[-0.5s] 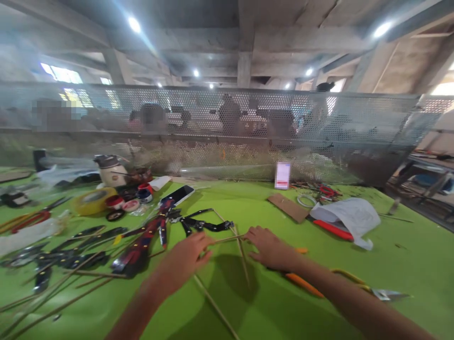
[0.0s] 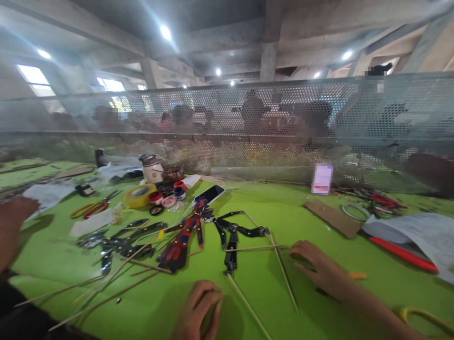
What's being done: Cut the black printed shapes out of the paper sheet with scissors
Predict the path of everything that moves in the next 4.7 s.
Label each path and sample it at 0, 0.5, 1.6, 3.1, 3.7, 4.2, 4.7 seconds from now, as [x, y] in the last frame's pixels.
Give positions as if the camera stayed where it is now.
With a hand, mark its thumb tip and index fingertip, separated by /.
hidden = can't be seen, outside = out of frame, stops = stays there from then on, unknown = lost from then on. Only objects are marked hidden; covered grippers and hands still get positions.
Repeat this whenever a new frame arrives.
thin wooden puppet rod: [284, 272] [284, 272] [284, 272] [288, 259] [298, 260] [313, 269] [305, 259]
left hand: [215, 306]/[224, 302] [222, 296]/[230, 290] [279, 270]/[288, 273] [283, 281]/[280, 282] [270, 258]/[286, 250] [266, 255]/[278, 250] [268, 262]/[282, 249]
right hand: [294, 263]/[288, 256] [296, 279]/[287, 266] [297, 284]/[291, 273] [300, 279]/[288, 271] [308, 269]/[298, 265] [311, 267]/[301, 261] [361, 312]/[344, 292]

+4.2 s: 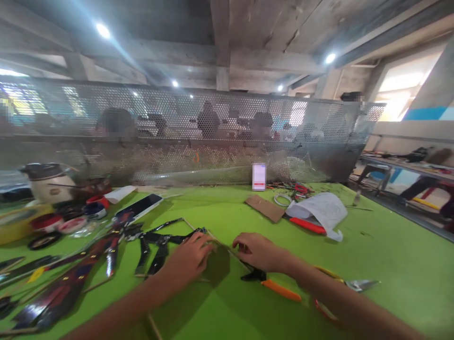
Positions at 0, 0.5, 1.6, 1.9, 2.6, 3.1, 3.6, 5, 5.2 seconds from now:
orange-handled black wire stripper: [260, 276] [260, 276] [257, 235] [254, 237] [242, 262] [232, 284] stops
thin wooden puppet rod: [234, 253] [224, 245] stops
left hand: [201, 256]/[215, 248] [203, 263]/[217, 244] [199, 265]/[213, 256] [198, 265]/[212, 259] [215, 280]/[222, 252] [216, 290]/[223, 283] [214, 292]/[223, 289] stops
right hand: [241, 254]/[234, 251] [278, 282]/[268, 269] [255, 245]/[262, 249] [249, 254]/[256, 259] [236, 281]/[243, 288] [250, 302]/[232, 292] [250, 299]/[234, 287] [255, 303]/[240, 295] [254, 301]/[240, 292]

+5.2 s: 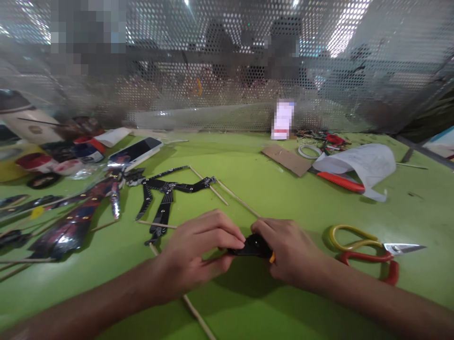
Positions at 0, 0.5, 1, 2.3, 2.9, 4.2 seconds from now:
orange-handled black wire stripper: [260, 246] [257, 244] [258, 241] stops
left hand: [235, 252]/[246, 253] [233, 250]/[245, 253] [231, 246]/[240, 245] [237, 240]/[235, 247] [236, 235]/[235, 248] [233, 237]/[233, 248]
right hand: [275, 254]/[259, 245] [270, 251]/[253, 237] [270, 241]/[256, 233] [270, 240]/[255, 226] [267, 236]/[256, 228] [269, 228]/[258, 230]

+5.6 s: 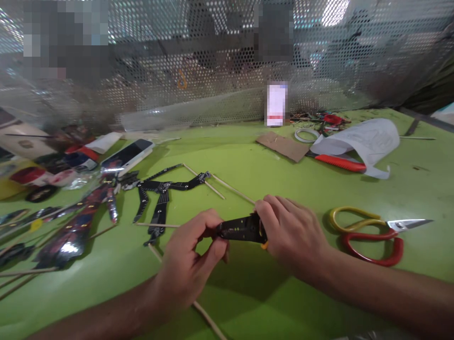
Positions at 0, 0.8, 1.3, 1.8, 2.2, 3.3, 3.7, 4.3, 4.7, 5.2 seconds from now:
left hand: [228, 233]/[230, 244] [225, 231]/[230, 242] [226, 231]/[229, 242] [228, 232]/[230, 244] [227, 234]/[230, 246] [228, 224]/[233, 246] [227, 229]/[231, 247] [228, 231]/[239, 247] stops
right hand: [265, 211]/[259, 218] [265, 212]/[257, 216] [264, 212]/[257, 214] [267, 213]/[258, 218] [270, 214]/[261, 218] [268, 216]/[257, 214] [269, 220]/[256, 216] [267, 221]/[257, 217] [266, 215]/[259, 217] [268, 219]/[258, 218]

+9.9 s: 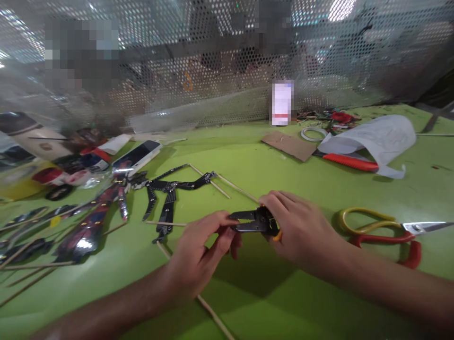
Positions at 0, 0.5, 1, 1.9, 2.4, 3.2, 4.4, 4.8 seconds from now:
orange-handled black wire stripper: [262, 221] [261, 227] [264, 221] [259, 214] [261, 211] stops
left hand: [237, 230]/[243, 241] [238, 229]/[245, 241] [235, 229]/[242, 242] [240, 229]/[241, 234] [252, 234]/[248, 246] [252, 242]/[248, 251] [254, 246]/[247, 257] [253, 253]/[248, 261]
right hand: [274, 220]/[263, 212] [275, 216]/[266, 219] [278, 214]/[270, 214] [254, 221]/[250, 212] [259, 235]/[245, 238] [257, 232]/[248, 242] unknown

